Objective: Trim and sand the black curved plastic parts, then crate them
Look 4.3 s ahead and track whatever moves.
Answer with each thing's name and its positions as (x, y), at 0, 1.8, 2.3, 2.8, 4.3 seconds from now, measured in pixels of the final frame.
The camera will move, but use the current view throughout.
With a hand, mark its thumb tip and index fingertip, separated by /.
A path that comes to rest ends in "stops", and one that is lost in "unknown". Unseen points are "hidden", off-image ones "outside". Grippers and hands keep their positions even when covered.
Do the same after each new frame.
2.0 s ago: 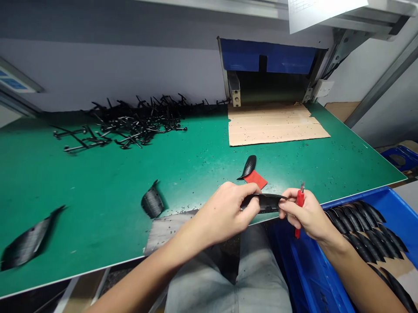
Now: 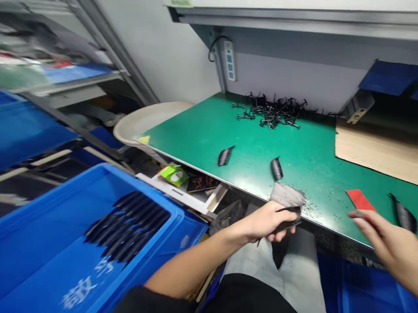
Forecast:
red utility knife: hidden outside (316, 159) stops
red sandpaper piece: (360, 201) (360, 201) (360, 201) (361, 186) (267, 206)
black curved plastic part: (225, 156) (225, 156) (225, 156) (240, 171) (259, 202)
black curved plastic part: (287, 221) outside hidden hidden hidden
left hand: (299, 217)/(292, 233) (268, 228)/(260, 242) (257, 175)/(253, 173) (241, 156)/(240, 168) (251, 175)/(260, 197)

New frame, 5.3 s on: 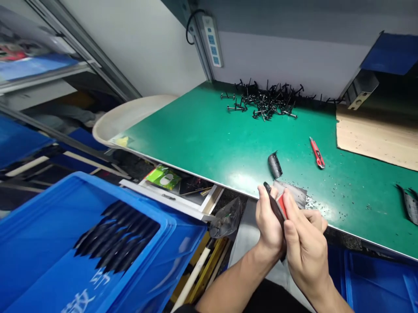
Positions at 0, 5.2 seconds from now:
red sandpaper piece: (282, 205) (331, 193)
left hand: (257, 182)/(267, 203) (78, 286)/(84, 277)
right hand: (286, 235)/(289, 207) (320, 210)/(319, 198)

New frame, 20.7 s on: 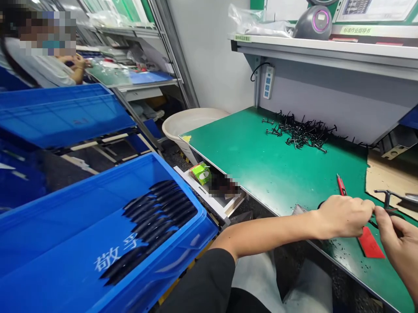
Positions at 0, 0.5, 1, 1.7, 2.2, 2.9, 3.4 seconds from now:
red utility knife: (342, 186) (342, 186) (342, 186) (342, 186) (342, 186) (353, 206) (353, 261)
black curved plastic part: hidden hidden hidden hidden (298, 132) (301, 220) (311, 254)
black plastic sprue: (388, 200) (400, 228) (416, 265) (361, 195) (334, 147) hidden hidden
left hand: (361, 217)/(365, 212) (319, 186)/(319, 179) (399, 308)/(403, 276) (331, 212)/(339, 213) (303, 120)/(295, 119) (305, 225)/(288, 216) (305, 244)/(290, 242)

